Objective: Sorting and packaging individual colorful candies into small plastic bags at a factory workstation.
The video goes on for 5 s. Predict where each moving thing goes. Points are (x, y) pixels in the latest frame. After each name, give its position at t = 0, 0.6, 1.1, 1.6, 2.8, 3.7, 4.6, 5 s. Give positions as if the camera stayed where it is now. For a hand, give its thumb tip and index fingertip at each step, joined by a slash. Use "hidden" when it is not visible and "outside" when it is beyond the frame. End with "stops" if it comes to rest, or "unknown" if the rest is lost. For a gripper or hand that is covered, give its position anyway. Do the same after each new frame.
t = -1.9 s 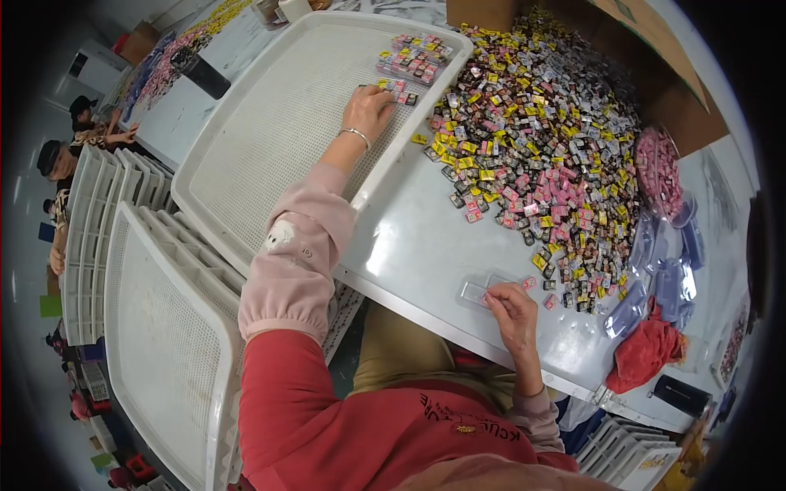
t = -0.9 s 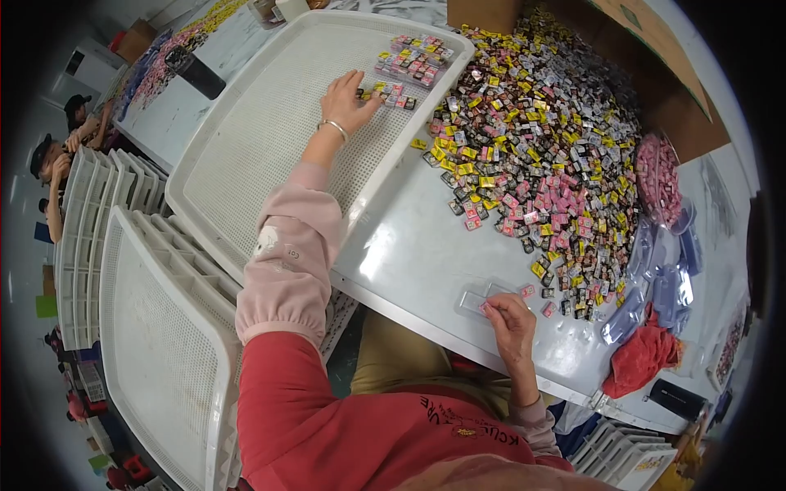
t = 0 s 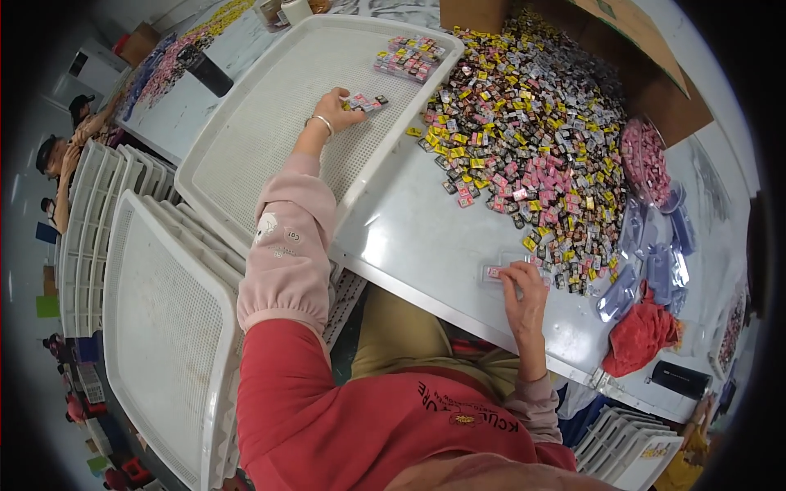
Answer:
clear blister pack filled with candies: (365, 103) (447, 218) (439, 247) (434, 244) (440, 249) stops
pink candy: hidden (452, 213) (451, 242) (447, 241) (492, 244) stops
left hand: (365, 116)/(345, 92) (432, 228)/(439, 186) (443, 283)/(449, 255) (436, 279)/(446, 256) (428, 272)/(434, 249) (403, 251)/(405, 234) (406, 254)/(415, 241) (412, 254)/(422, 243)
right hand: (505, 276)/(507, 271) (524, 264)/(526, 258) (472, 226)/(468, 218) (449, 233)/(448, 226) (494, 194)/(493, 183) (502, 214)/(488, 190) (503, 138)/(501, 132) (491, 100)/(489, 91)

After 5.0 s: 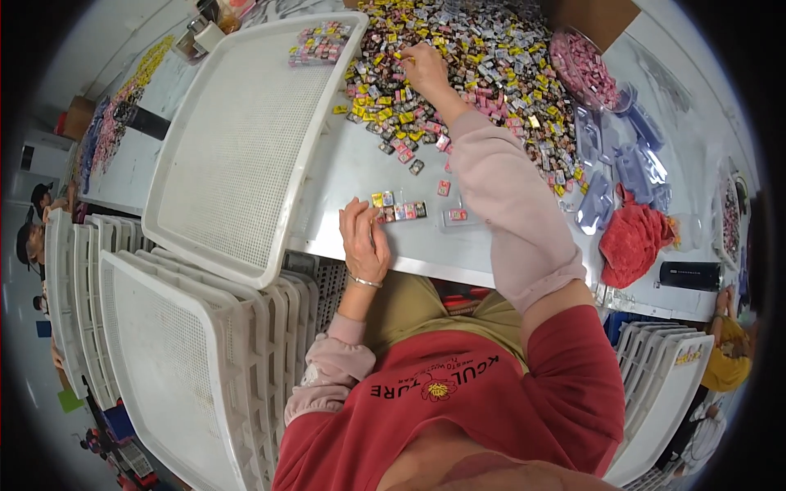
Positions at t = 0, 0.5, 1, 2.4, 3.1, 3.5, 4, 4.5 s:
clear blister pack filled with candies: (393, 209) (393, 209) (393, 209) (387, 205) (397, 206) (397, 206) (389, 200) (380, 191)
black candy: hidden (408, 51) (452, 70) (397, 196) (399, 191) (400, 188) (399, 186) (396, 173)
left hand: (370, 224)/(375, 210) (378, 226)/(379, 211) (379, 222)/(375, 207) (397, 230)/(396, 218) (393, 216)/(388, 185) (351, 211)/(347, 213) (348, 188)/(348, 193) (358, 187)/(355, 182)
right hand: (406, 57)/(403, 50) (411, 56)/(404, 43) (456, 73)/(444, 56) (410, 216)/(407, 207) (444, 194)/(438, 181) (431, 184)/(430, 182) (431, 195)/(428, 187) (427, 191)/(427, 171)

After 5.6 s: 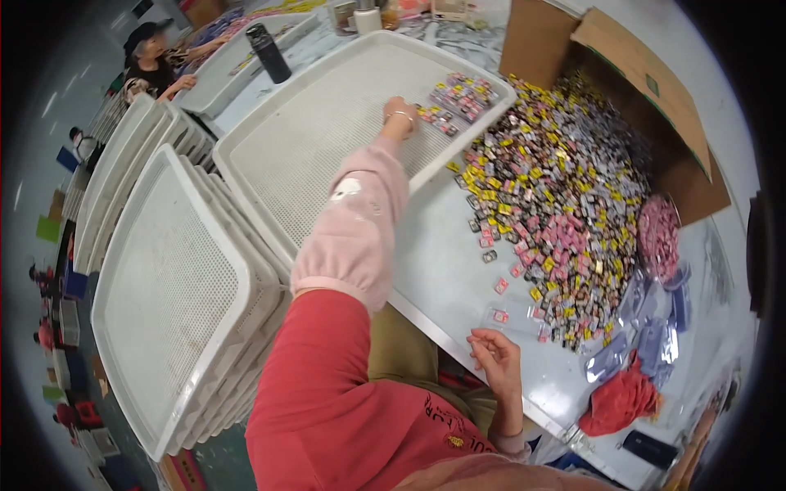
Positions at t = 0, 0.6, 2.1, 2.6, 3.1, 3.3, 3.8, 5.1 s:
clear plastic blister pack: (517, 320) (524, 321) (490, 316) (483, 312) (491, 311) (488, 313) (484, 314) (499, 312)
pink candy: (501, 317) (508, 315) (499, 310) (496, 299) (511, 303) (506, 303) (485, 301) (475, 303)
left hand: (415, 108)/(407, 109) (482, 315)/(488, 298) (469, 319)/(476, 309) (469, 318)/(475, 305) (461, 300)/(468, 292) (467, 311)/(471, 301) (467, 318)/(475, 303) (470, 294)/(474, 279)
right hand: (475, 346)/(475, 334) (537, 343)/(540, 332) (497, 307)/(496, 293) (496, 300)/(498, 285) (511, 306)/(513, 288) (505, 305)/(506, 289) (485, 299)/(485, 295) (531, 286)/(537, 281)

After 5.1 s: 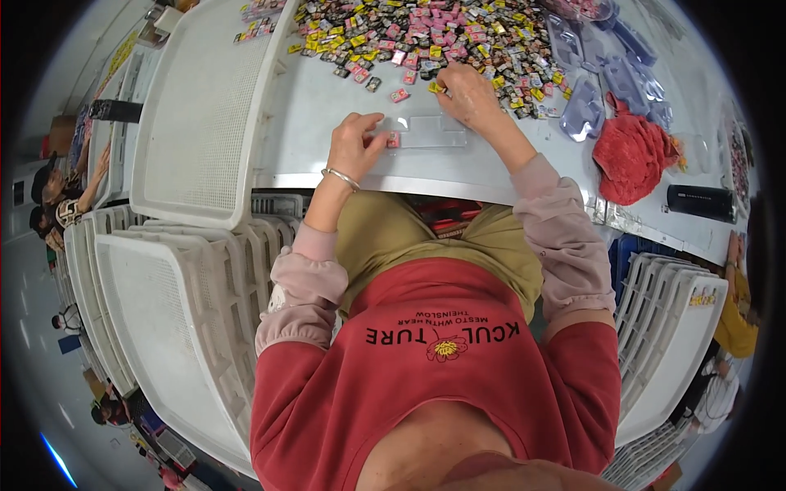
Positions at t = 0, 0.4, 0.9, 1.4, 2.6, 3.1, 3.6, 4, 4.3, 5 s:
yellow candy: (436, 87) (411, 136) (403, 134) (401, 140) hidden (398, 137) stops
black candy: hidden hidden hidden (515, 84) (413, 131) (511, 133) stops
dark brown candy: hidden hidden hidden hidden hidden hidden (477, 80) (430, 127) (414, 138) (412, 138)
left hand: (385, 137)/(379, 122) (398, 159)/(401, 140) (399, 158)/(402, 137) (395, 158)/(401, 139) (405, 133)/(408, 126) (404, 158)/(409, 141) (392, 156)/(390, 133) (396, 153)/(391, 134) (401, 158)/(398, 143) (398, 155)/(397, 141)
right hand: (441, 91)/(445, 84) (418, 139)/(418, 130) (412, 139)/(410, 134) (512, 98)/(513, 82) (417, 133)/(416, 125) (506, 121)/(505, 115) (482, 88)/(479, 69) (434, 129)/(426, 114) (417, 134)/(415, 127) (421, 127)/(412, 118)

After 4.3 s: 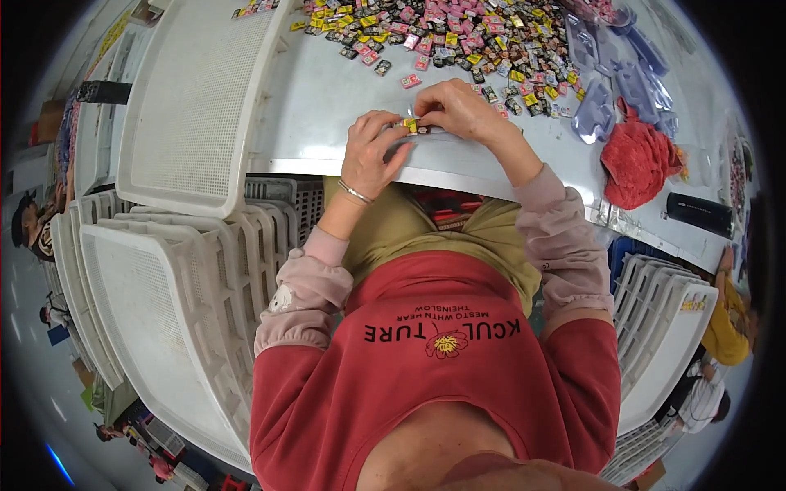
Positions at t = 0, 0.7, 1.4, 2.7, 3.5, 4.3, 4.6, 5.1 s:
dark brown candy: (422, 125) (421, 126) (510, 111) hidden hidden hidden hidden hidden
black and white candy: hidden hidden hidden hidden hidden (410, 55) (446, 107) (438, 113)
left hand: (408, 146)/(407, 130) (405, 143)/(405, 128) (403, 144)/(403, 129) (408, 148)/(404, 131) (411, 148)/(407, 130) (371, 134)/(374, 113) (380, 127)/(381, 115) (395, 132)/(397, 124)
right hand: (426, 122)/(424, 114) (431, 115)/(423, 105) (513, 106)/(512, 100) (505, 31)/(510, 21) (477, 5)/outside (412, 63)/(402, 47) (448, 120)/(439, 92) (442, 126)/(436, 105)

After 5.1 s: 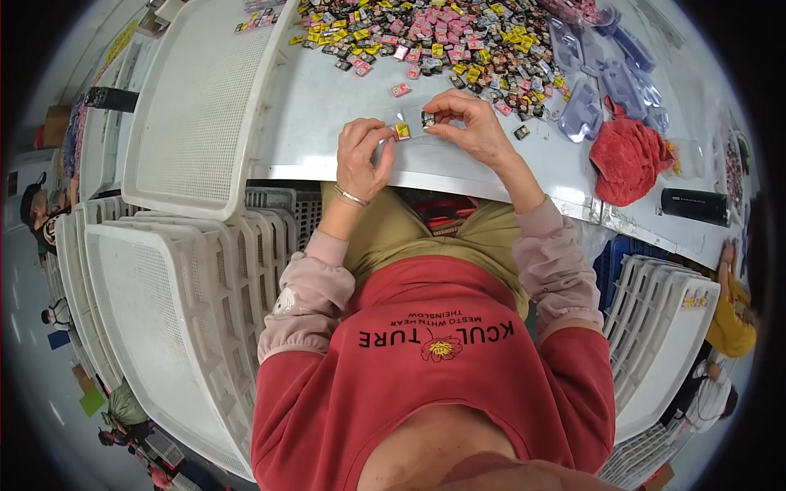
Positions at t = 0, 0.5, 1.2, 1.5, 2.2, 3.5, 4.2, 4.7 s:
black and white candy: (427, 119) (419, 114) (410, 130) (411, 129) hidden (410, 130) stops
pink candy: hidden hidden (502, 107) (494, 99) (442, 117) (496, 123) hidden hidden
dark brown candy: hidden hidden hidden hidden hidden (487, 79) (441, 123) (484, 124)
left hand: (386, 139)/(388, 131) (393, 144)/(395, 132) (398, 151)/(402, 135) (405, 155)/(413, 135) (410, 155)/(419, 132) (376, 136)/(386, 122) (379, 140)/(382, 126) (382, 146)/(390, 132)
right hand: (431, 131)/(425, 112) (433, 122)/(430, 111) (418, 131)/(413, 125) (494, 91)/(493, 81) (440, 130)/(435, 107) (481, 87)/(483, 70) (441, 132)/(437, 114) (482, 131)/(484, 114)

